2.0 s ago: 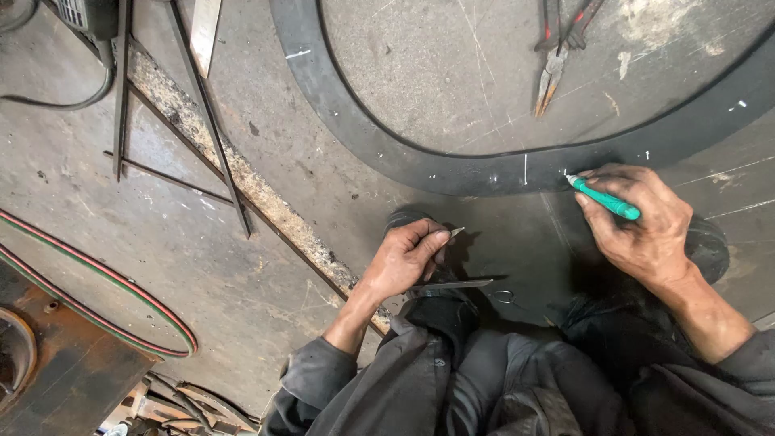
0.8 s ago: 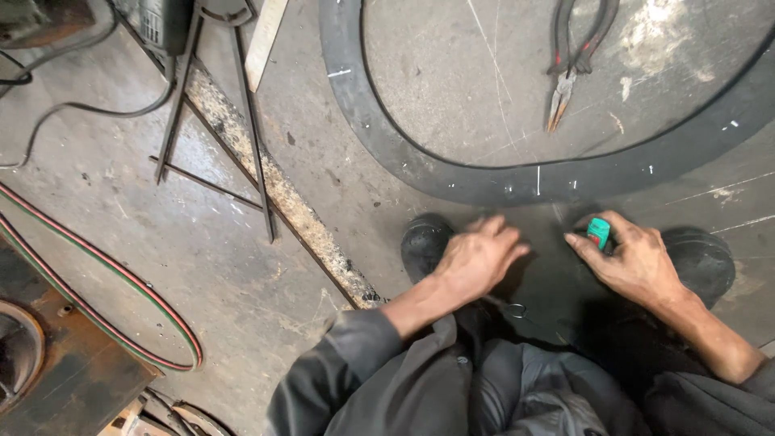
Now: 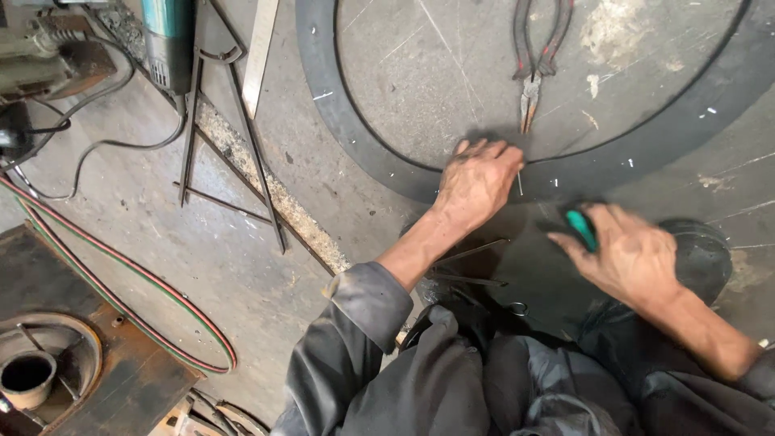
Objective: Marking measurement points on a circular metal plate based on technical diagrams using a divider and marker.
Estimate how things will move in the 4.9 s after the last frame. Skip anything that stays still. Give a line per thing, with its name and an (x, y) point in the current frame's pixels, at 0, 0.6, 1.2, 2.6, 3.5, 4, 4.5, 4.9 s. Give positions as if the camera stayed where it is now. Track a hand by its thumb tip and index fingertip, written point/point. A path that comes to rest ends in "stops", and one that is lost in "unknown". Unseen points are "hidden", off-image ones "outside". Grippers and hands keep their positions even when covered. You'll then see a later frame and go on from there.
dark oval ring plate: (523, 180) (512, 176) (515, 176) (520, 175) (519, 177) (517, 182) (536, 189) (536, 189)
left hand: (519, 168)/(513, 163) (507, 198)/(492, 201) (506, 202)/(492, 203) (509, 201)/(494, 204) (511, 201)/(495, 202) (513, 207)/(498, 208) (501, 133)/(472, 54) (492, 147)/(470, 64)
right hand: (556, 236)/(588, 212) (529, 176)/(537, 161) (532, 184)/(543, 159) (532, 160)/(543, 149) (541, 174)/(538, 154) (534, 178)/(537, 163) outside outside

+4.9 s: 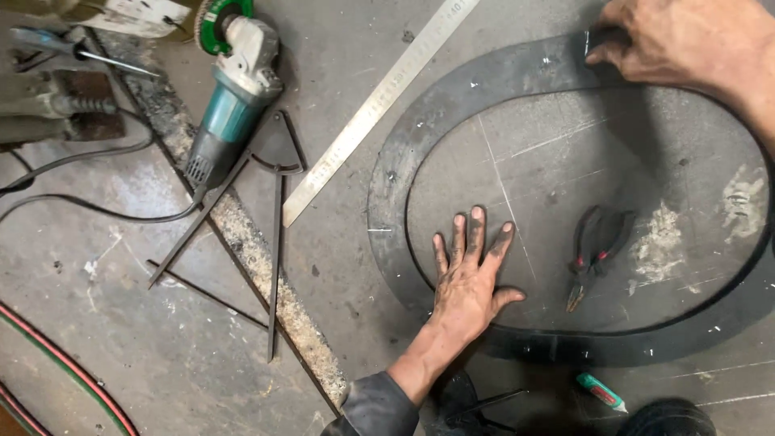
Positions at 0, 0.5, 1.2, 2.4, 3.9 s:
left hand: (521, 301)/(508, 228) (519, 294)/(507, 225) (518, 289)/(505, 221) (515, 288)/(499, 219) (516, 280)/(495, 209)
right hand: (595, 58)/(613, 26) (596, 26)/(602, 8) (595, 16)/outside (580, 15)/(595, 5) (600, 19)/(625, 16)

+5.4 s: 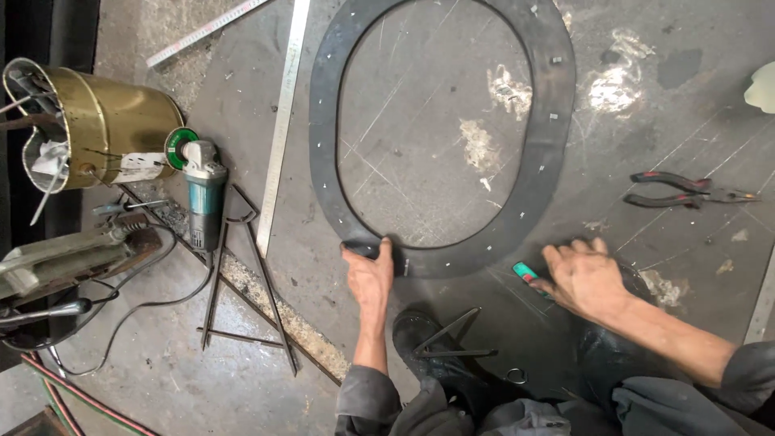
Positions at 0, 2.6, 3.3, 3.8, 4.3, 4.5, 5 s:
green marker pen: (528, 275) hidden (621, 157) (619, 189) (618, 211) (599, 210) (644, 225)
dark oval ring plate: (446, 262) (489, 253) (500, 256) (491, 243) (496, 241) stops
left hand: (386, 240)/(338, 246) (390, 219)/(357, 224) (397, 220)/(368, 229) (378, 213)/(360, 219) (367, 212)/(364, 215) (365, 207)/(364, 214) (374, 204)/(368, 212)

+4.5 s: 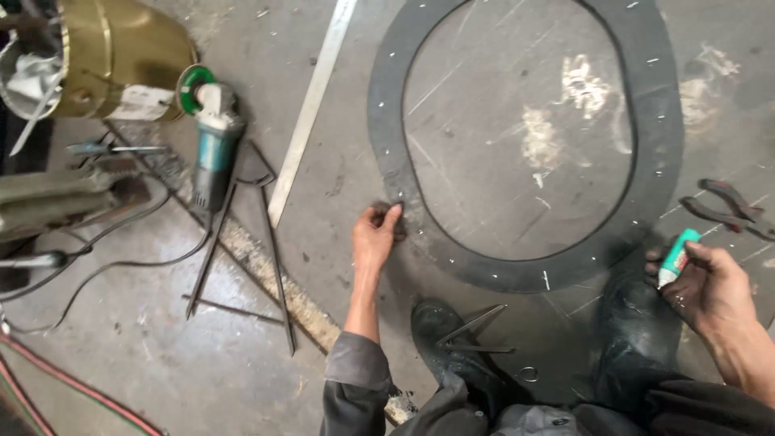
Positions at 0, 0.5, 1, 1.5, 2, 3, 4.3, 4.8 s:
green marker pen: (678, 257) (707, 271) (678, 254) (698, 241) (706, 227) (673, 249) (708, 203) (702, 202)
right hand: (697, 243)/(674, 251) (708, 270)/(686, 275) (666, 267)/(677, 275) (673, 242)/(689, 239) (679, 228)/(697, 231) (650, 244)/(670, 241) (685, 205)/(706, 206) (682, 206)/(701, 204)

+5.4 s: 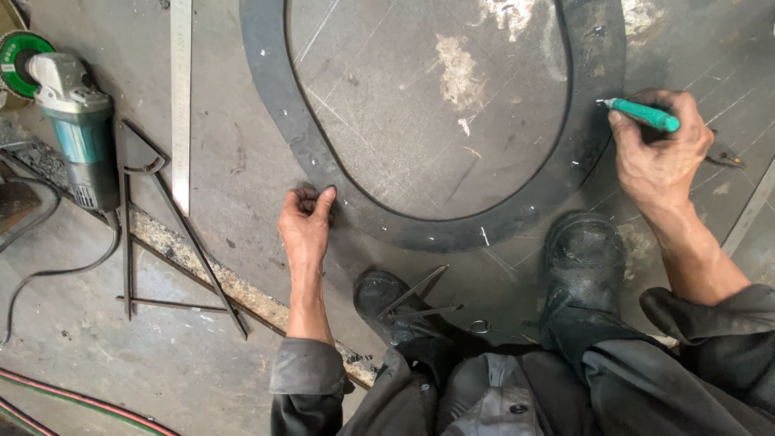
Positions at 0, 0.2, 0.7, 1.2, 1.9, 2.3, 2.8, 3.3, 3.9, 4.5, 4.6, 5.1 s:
green marker pen: (642, 114) (655, 129) (564, 206) (556, 203) (558, 205) (557, 203) (545, 221) (450, 243) (466, 224) (506, 193) (504, 190) (493, 191)
dark oval ring plate: (482, 230) (482, 228) (469, 214) (468, 215) (472, 214) (472, 213) (471, 215) (449, 215) (494, 190) (519, 147) stops
left hand: (332, 190)/(319, 198) (326, 187)/(314, 195) (314, 174)/(300, 183) (316, 174)/(301, 183) (318, 173)/(303, 181) (319, 173)/(304, 181) (318, 173)/(303, 183) (316, 178)/(299, 185) (394, 246)/(388, 204) (437, 218)/(422, 166) (436, 213)/(421, 165) (434, 210)/(423, 165)
right hand: (622, 114)/(641, 107) (626, 134)/(651, 120) (546, 204)/(559, 199) (537, 202)/(553, 197) (537, 202)/(551, 195) (537, 200)/(551, 193) (527, 223)/(538, 212) (436, 247)/(442, 235) (449, 229)/(457, 219) (486, 192)/(504, 187) (484, 191)/(502, 184) (475, 189)/(488, 182)

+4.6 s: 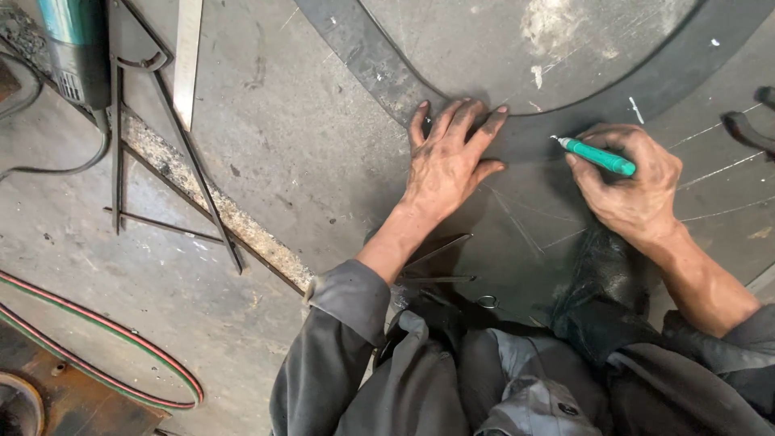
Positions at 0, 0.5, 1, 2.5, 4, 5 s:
green marker pen: (597, 155) (590, 151) (591, 155) (608, 152) (581, 155) (585, 156)
dark oval ring plate: (632, 104) (626, 103) (624, 99) (632, 98) (692, 74) (689, 74)
left hand: (501, 172)/(503, 110) (498, 169)/(504, 110) (496, 166)/(502, 107) (469, 162)/(474, 86) (497, 168)/(501, 102) (491, 165)/(496, 99)

